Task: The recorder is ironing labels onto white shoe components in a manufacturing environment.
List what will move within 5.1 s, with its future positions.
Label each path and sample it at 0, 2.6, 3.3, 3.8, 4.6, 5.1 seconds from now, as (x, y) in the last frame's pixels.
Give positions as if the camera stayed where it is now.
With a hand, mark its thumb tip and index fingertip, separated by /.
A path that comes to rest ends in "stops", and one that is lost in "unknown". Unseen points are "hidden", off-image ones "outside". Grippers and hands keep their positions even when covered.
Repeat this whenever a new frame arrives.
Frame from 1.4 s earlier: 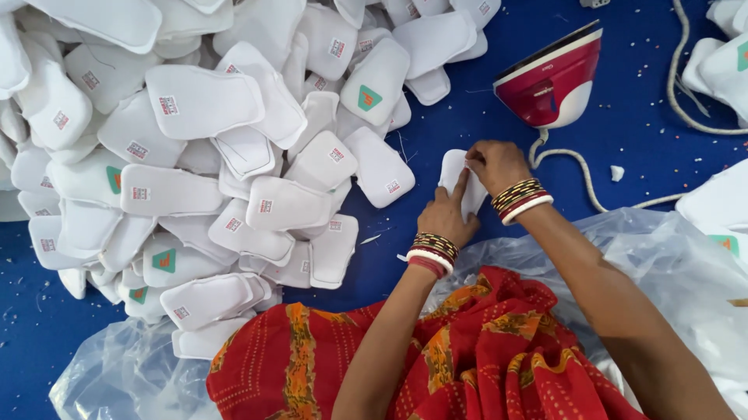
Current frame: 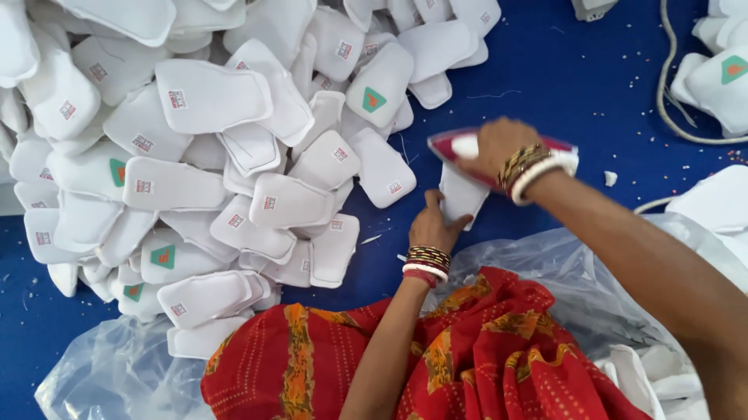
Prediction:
magenta and white iron: (500, 154) (545, 88) (545, 88) (545, 88) (518, 97) (496, 157)
white shoe tongue: (463, 195) (278, 147) stops
white shoe tongue: (715, 201) hidden (467, 195) (461, 200) stops
bunch of small printed labels: hidden (412, 221) (440, 219) hidden hidden hidden
small printed label: hidden hidden (458, 213) (464, 178) (461, 179) hidden
left hand: (471, 217)/(438, 195) (415, 214)/(426, 190) (450, 214)/(451, 191) (454, 217)/(459, 181) (454, 220)/(455, 181) (457, 210)/(445, 190)

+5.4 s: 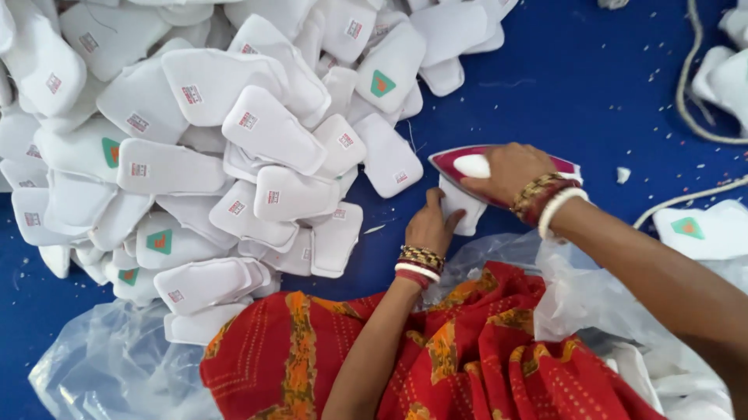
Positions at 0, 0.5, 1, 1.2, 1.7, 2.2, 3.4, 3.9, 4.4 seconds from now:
magenta and white iron: (503, 173) (506, 170) (520, 62) (578, 83) (569, 89) (569, 89) (569, 89) (562, 89) (509, 148)
white shoe tongue: (463, 201) (463, 198) (352, 79) hidden hidden hidden hidden hidden hidden
white shoe tongue: (704, 230) (704, 230) (704, 230) (704, 230) (712, 223) (694, 176) (469, 188) stops
bunch of small printed labels: hidden hidden hidden (151, 102) (440, 223) (421, 219) hidden hidden hidden
left hand: (463, 210)/(439, 193) (464, 208)/(437, 203) (333, 149)/(336, 142) (115, 53)/(140, 41) (446, 210)/(456, 186) (426, 197)/(440, 185) (473, 211)/(458, 169) stops
right hand: (461, 175)/(491, 157) (464, 178)/(493, 162) (545, 61)/(542, 69) (625, 87)/(591, 110) (725, 206)/(746, 193) (682, 234)/(716, 202) (465, 160)/(466, 157) (567, 111)/(620, 95) (467, 159)/(497, 139)

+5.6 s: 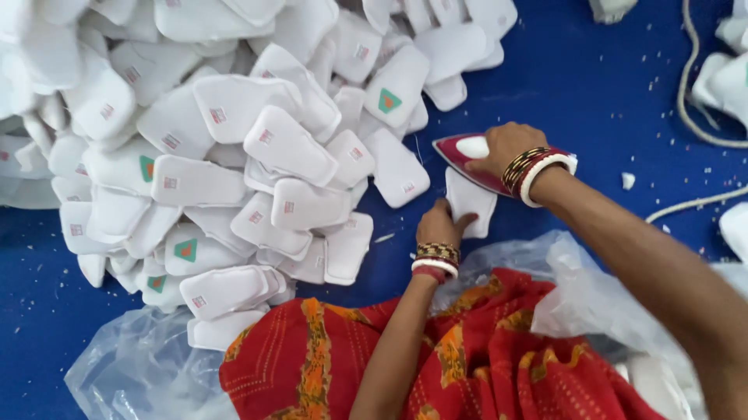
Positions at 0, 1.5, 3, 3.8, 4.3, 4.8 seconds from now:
magenta and white iron: (503, 161) (577, 93) (577, 93) (532, 152) (522, 148) (512, 153)
white shoe tongue: hidden (669, 171) (480, 186) (481, 185) (480, 191) (482, 195)
left hand: (477, 215)/(449, 214) (432, 216)/(440, 187) (482, 203)/(485, 172) (480, 203)/(484, 173) (477, 210)/(469, 194) (483, 207)/(453, 192)
right hand: (473, 169)/(498, 153) (670, 202)/(684, 186) (491, 170)/(497, 168) (487, 158)/(518, 148) (484, 151)/(514, 140) (477, 161)/(501, 149)

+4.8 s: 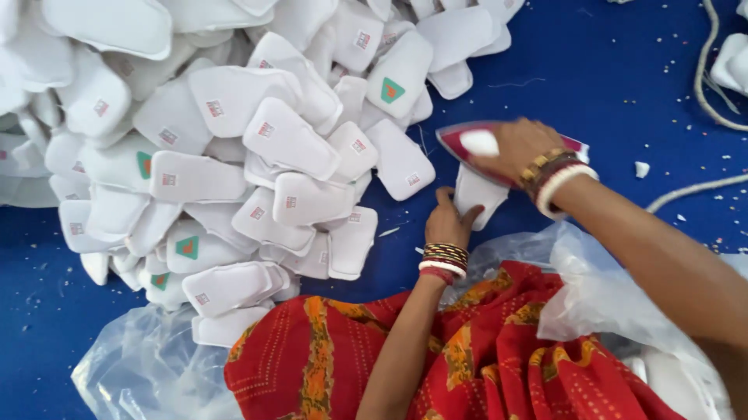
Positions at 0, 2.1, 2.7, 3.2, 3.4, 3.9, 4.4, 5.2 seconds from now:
magenta and white iron: (510, 152) (577, 89) stops
white shoe tongue: hidden (712, 186) (479, 183) (489, 199) (485, 195) (476, 193) (479, 201) (482, 199)
bunch of small printed labels: hidden (432, 209) (441, 214) (461, 212) (459, 192) (438, 207) (472, 211) hidden
small printed label: hidden hidden hidden (508, 173) (497, 216) (486, 196) (474, 175) (483, 178)
left hand: (481, 207)/(450, 192) (437, 209)/(445, 202) (442, 215)/(447, 214) (471, 208)/(472, 209) (463, 194)/(461, 194) (456, 201)/(448, 202) (477, 218)/(477, 205) (482, 218)/(476, 183)
right hand: (472, 161)/(498, 147) (636, 210)/(630, 194) (466, 199)/(470, 179) (508, 171)/(498, 170) (503, 205)/(495, 199) (483, 239)/(467, 233) (476, 174)/(468, 169) (568, 149)/(611, 132)

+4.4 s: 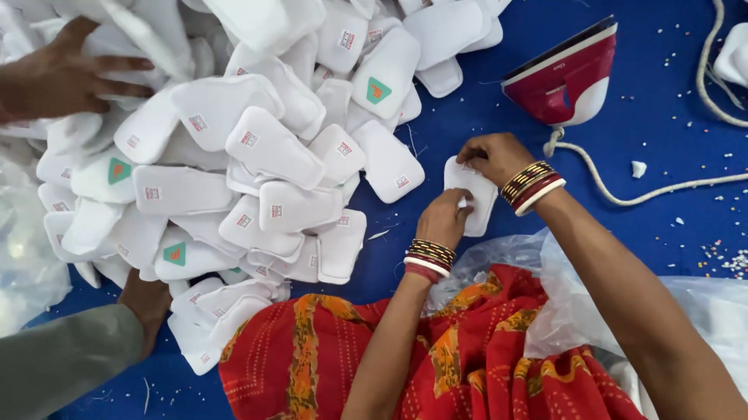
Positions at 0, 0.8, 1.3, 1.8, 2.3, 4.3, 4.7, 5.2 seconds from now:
magenta and white iron: (563, 77) (563, 77) (520, 157) (508, 177) (508, 176) (579, 85) stops
white shoe tongue: hidden hidden hidden hidden hidden (702, 239) (464, 200) (469, 198)
bunch of small printed labels: (463, 203) hidden hidden (456, 211) (441, 202) (426, 217) (422, 220) (438, 215)
left hand: (468, 210)/(469, 198) (474, 211)/(468, 174) (471, 212)/(465, 175) (469, 211)/(458, 208) (472, 207)/(442, 202) (423, 201)/(438, 190) (416, 202)/(433, 189) (450, 203)/(461, 210)
right hand: (468, 165)/(460, 159) (564, 138)/(610, 121) (478, 161)/(512, 139) (465, 175)/(497, 159) (466, 181)/(493, 164) (672, 215)/(694, 196) (466, 159)/(469, 156) (490, 192)/(485, 186)

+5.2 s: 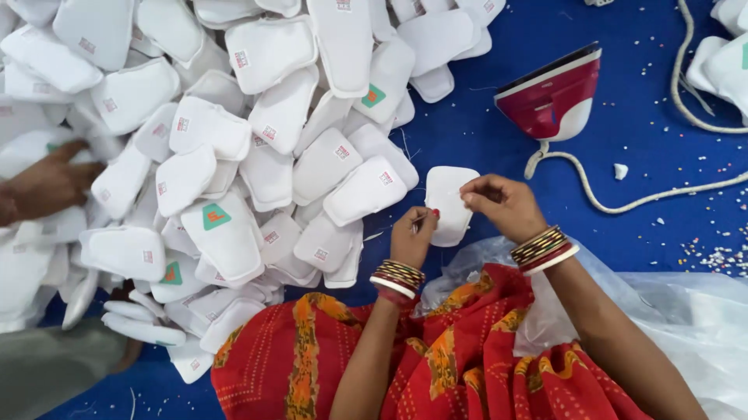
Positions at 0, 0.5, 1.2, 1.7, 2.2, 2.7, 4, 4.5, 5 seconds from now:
magenta and white iron: (552, 96) (552, 96) (552, 96) (499, 141) (495, 145) (481, 153) (596, 91) (578, 75) (578, 75)
white shoe tongue: (450, 204) (466, 196) (462, 189) (461, 191) (460, 196) (462, 197) (203, 24) stops
bunch of small printed labels: (421, 222) hidden hidden hidden hidden hidden (378, 216) (398, 233) (410, 223)
small printed label: (466, 201) (468, 180) (466, 174) (465, 175) hidden hidden hidden hidden hidden
left hand: (432, 210)/(443, 217) (468, 219)/(462, 201) (465, 219)/(459, 176) (462, 220)/(459, 178) (456, 214)/(435, 208) (460, 213)/(432, 205) (381, 215)/(389, 202) (398, 217)/(415, 205) (412, 208)/(423, 194)
right hand: (469, 198)/(464, 192) (470, 178)/(473, 172) (519, 158)/(538, 150) (473, 133)/(514, 118) (458, 151)/(489, 142) (445, 154)/(476, 140) (649, 99)/(610, 108) unknown

